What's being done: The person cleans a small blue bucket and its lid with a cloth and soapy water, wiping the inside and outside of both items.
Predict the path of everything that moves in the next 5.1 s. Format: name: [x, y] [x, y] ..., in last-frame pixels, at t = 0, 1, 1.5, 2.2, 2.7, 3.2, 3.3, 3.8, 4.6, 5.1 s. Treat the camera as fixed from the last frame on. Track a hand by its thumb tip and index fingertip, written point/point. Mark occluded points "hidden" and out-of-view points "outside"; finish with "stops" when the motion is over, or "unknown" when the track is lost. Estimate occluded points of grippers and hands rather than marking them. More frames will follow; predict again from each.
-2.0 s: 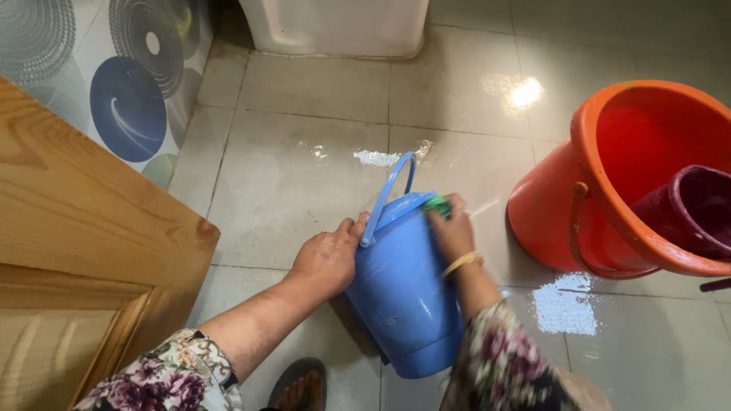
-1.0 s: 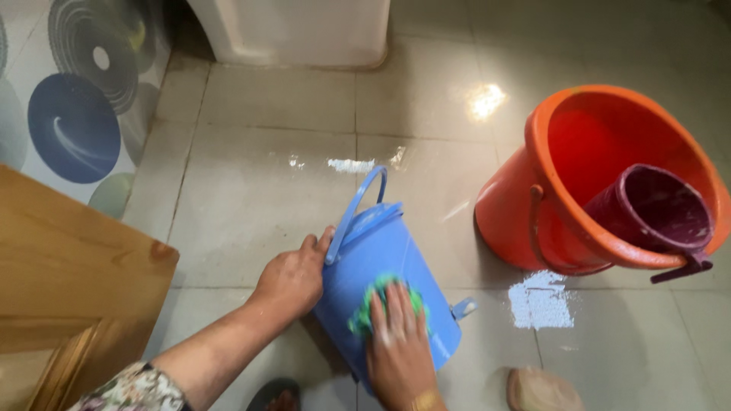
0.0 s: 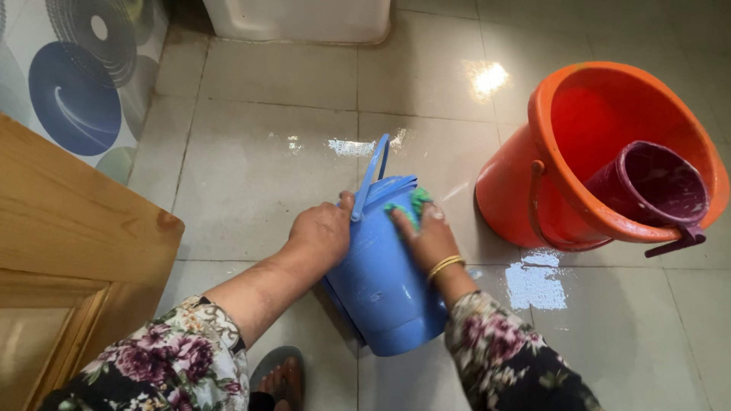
small blue lidded pedal bucket: [384, 272] [389, 267] [384, 271] [382, 270] [387, 270] [387, 275] [393, 272] [398, 277] [411, 276] [367, 252]
green cleaning cloth: [411, 205] [434, 267] [429, 295] [428, 290] [392, 285] [390, 225] [383, 273] [449, 234] [435, 186] [445, 173]
left hand: [336, 226]/[341, 196] [334, 227]/[345, 200] [327, 227]/[342, 197] [325, 224]/[339, 195] [333, 222]/[343, 201] [344, 225]/[348, 207] [346, 222]/[351, 206] [371, 240]/[359, 195] [396, 229]/[390, 203] [435, 237]/[430, 215]
right hand: [389, 221]/[422, 203] [404, 283]/[449, 242] [395, 319]/[437, 262] [396, 310]/[441, 262] [366, 328]/[398, 263] [362, 261]/[397, 220] [361, 307]/[383, 257] [441, 237]/[447, 243] [420, 190]/[430, 195] [420, 171]/[445, 186]

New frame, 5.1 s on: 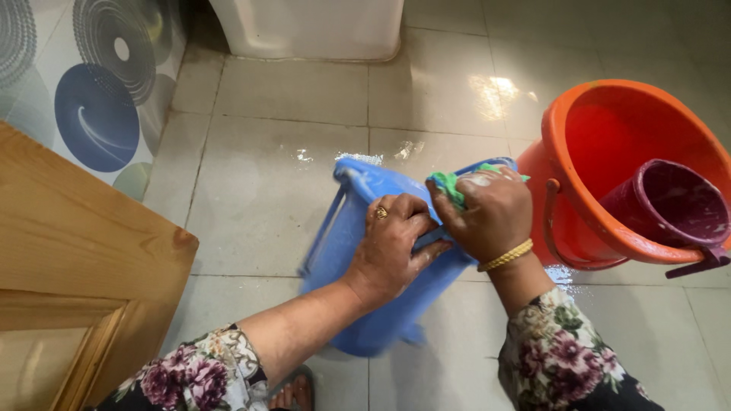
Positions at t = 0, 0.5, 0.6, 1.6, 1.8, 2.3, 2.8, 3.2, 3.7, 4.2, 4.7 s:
small blue lidded pedal bucket: [377, 263] [347, 263] [340, 268] [341, 299] [379, 291] [400, 264] [423, 246] [419, 258] [424, 257] [412, 251] [412, 259]
green cleaning cloth: [455, 186] [455, 184] [448, 196] [456, 189] [502, 206] [473, 202] [414, 222] [438, 204] [428, 213] [408, 262] [383, 253]
left hand: [444, 248]/[439, 226] [418, 236]/[413, 225] [420, 251]/[416, 239] [398, 267]/[393, 258] [395, 266]/[380, 270] [389, 278]/[359, 287] [407, 297]/[389, 302] [400, 306]/[384, 310] [395, 311]/[373, 317] [356, 262]/[347, 264] [356, 263]/[337, 214]
right hand: [430, 184]/[454, 199] [423, 196]/[436, 208] [411, 205]/[426, 223] [455, 189]/[456, 198] [522, 172]/[504, 193] [487, 174]/[470, 200] [384, 246]/[396, 259] [403, 226]/[409, 238] [423, 228]/[422, 225] [400, 267]/[399, 235] [372, 257]/[368, 237]

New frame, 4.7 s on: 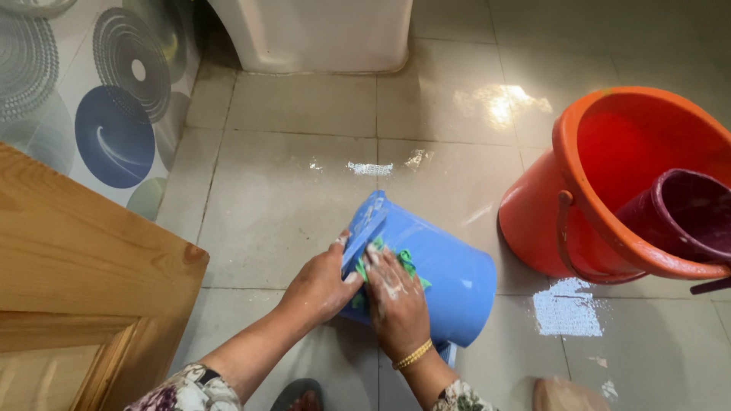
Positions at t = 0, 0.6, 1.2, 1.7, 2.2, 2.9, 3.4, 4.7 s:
small blue lidded pedal bucket: [417, 272] [417, 270] [415, 266] [419, 277] [411, 273] [408, 280] [412, 287] [393, 296]
green cleaning cloth: [386, 267] [390, 220] [381, 287] [393, 230] [450, 236] [405, 209] [469, 259] [396, 240]
left hand: [359, 276]/[341, 227] [356, 273]/[349, 219] [355, 271]/[348, 217] [359, 275]/[355, 219] [360, 265]/[352, 215] [355, 273]/[352, 221] [357, 272]/[358, 222] [332, 270]/[326, 260]
right hand: [375, 271]/[370, 251] [393, 224]/[394, 214] [386, 313]/[373, 292] [397, 231]/[401, 205] [455, 243]/[453, 229] [412, 226]/[418, 218] [477, 269]/[476, 270] [398, 250]/[400, 224]

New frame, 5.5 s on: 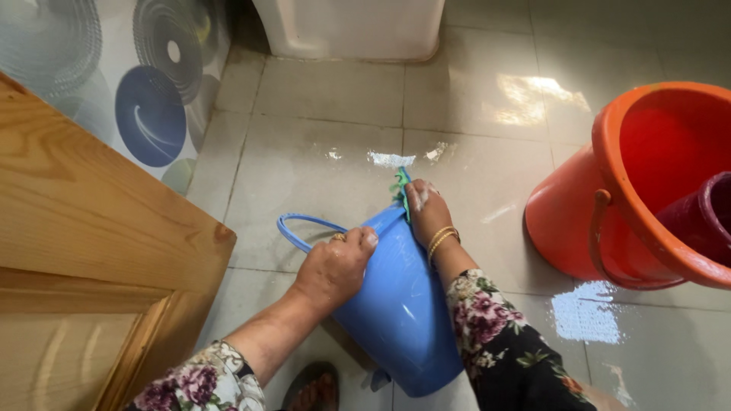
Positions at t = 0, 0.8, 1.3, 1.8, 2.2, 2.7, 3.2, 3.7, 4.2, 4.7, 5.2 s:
small blue lidded pedal bucket: [396, 304] [397, 322] [403, 321] [397, 323] [403, 327] [405, 325] [411, 322] [403, 325] [403, 324] [405, 326] [405, 318]
green cleaning cloth: [402, 190] [433, 211] [433, 212] [434, 209] [440, 221] [457, 244] [448, 242] [454, 244] [452, 246] [450, 246] [439, 226]
left hand: [364, 247]/[367, 235] [365, 263]/[373, 250] [364, 263]/[373, 248] [368, 260]/[377, 246] [370, 262]/[380, 249] [366, 263]/[378, 246] [369, 262]/[378, 246] [368, 261]/[380, 243] [370, 258]/[381, 243] [376, 258]/[386, 243] [380, 252]/[385, 241]
right hand: [411, 186]/[409, 193] [425, 226]/[426, 212] [430, 228]/[431, 215] [431, 220]/[431, 212] [445, 208]/[438, 205] [461, 224]/[468, 218] [445, 222]/[445, 220] [449, 236]/[435, 219] [453, 235]/[437, 220] [438, 241]/[440, 218] [431, 233]/[436, 210]

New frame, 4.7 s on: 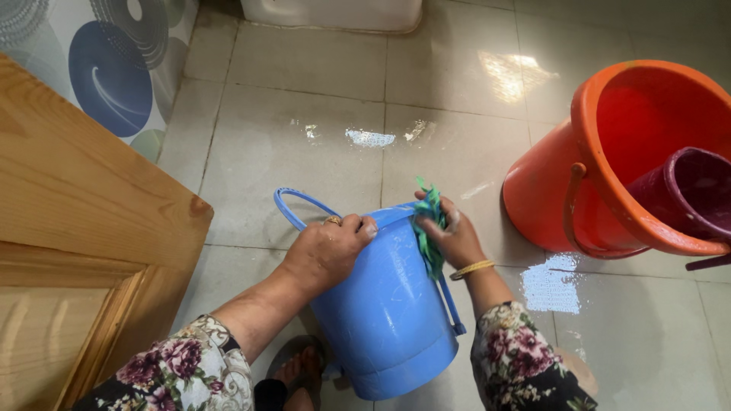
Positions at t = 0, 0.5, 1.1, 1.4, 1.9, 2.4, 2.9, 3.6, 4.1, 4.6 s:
small blue lidded pedal bucket: [384, 304] [384, 296] [387, 299] [388, 298] [383, 300] [376, 305] [377, 307] [421, 255] [418, 285] [447, 278]
green cleaning cloth: [429, 225] [418, 205] [453, 243] [493, 226] [369, 217] [441, 280] [422, 240] [413, 259] [389, 176] [409, 244]
left hand: [355, 236]/[366, 221] [359, 230]/[365, 219] [348, 235]/[359, 219] [342, 238]/[354, 222] [342, 239]/[354, 221] [338, 237]/[352, 219] [336, 242]/[350, 225] [352, 226]/[346, 188] [356, 240]/[353, 209] [379, 249]/[375, 208]
right hand: [418, 220]/[420, 197] [411, 212]/[416, 189] [456, 231]/[461, 208] [529, 208]/[517, 210] [384, 239]/[397, 199] [433, 287]/[444, 259] [417, 247]/[427, 240] [400, 283]/[415, 269] [374, 221]/[379, 194] [415, 222]/[429, 188]

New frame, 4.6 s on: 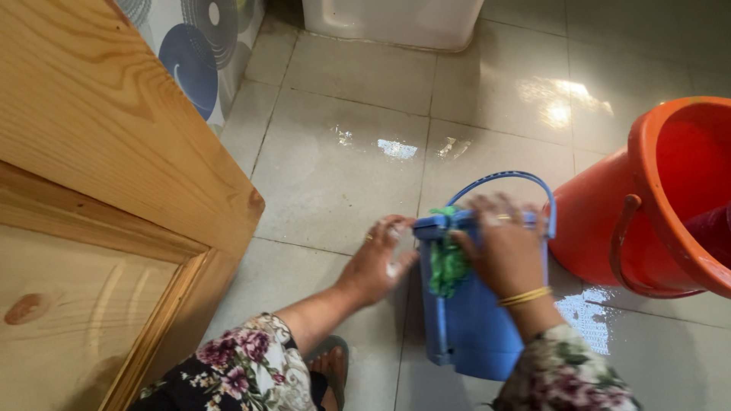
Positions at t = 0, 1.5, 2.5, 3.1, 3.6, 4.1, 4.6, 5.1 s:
small blue lidded pedal bucket: [483, 295] [439, 300] [442, 298] [437, 297] [442, 291] [436, 288] [435, 284] [431, 282]
green cleaning cloth: [447, 258] [510, 225] [473, 231] [469, 230] [415, 213] [408, 206] [415, 198] [397, 196]
left hand: [417, 260]/[415, 221] [496, 232]/[490, 222] [501, 243]/[497, 234] [509, 258]/[508, 243] [416, 238]/[416, 207] [415, 208]/[411, 187] [416, 209]/[418, 183] [394, 187]/[390, 189]
right hand: [454, 237]/[470, 206] [481, 251]/[501, 236] [515, 256]/[513, 252] stops

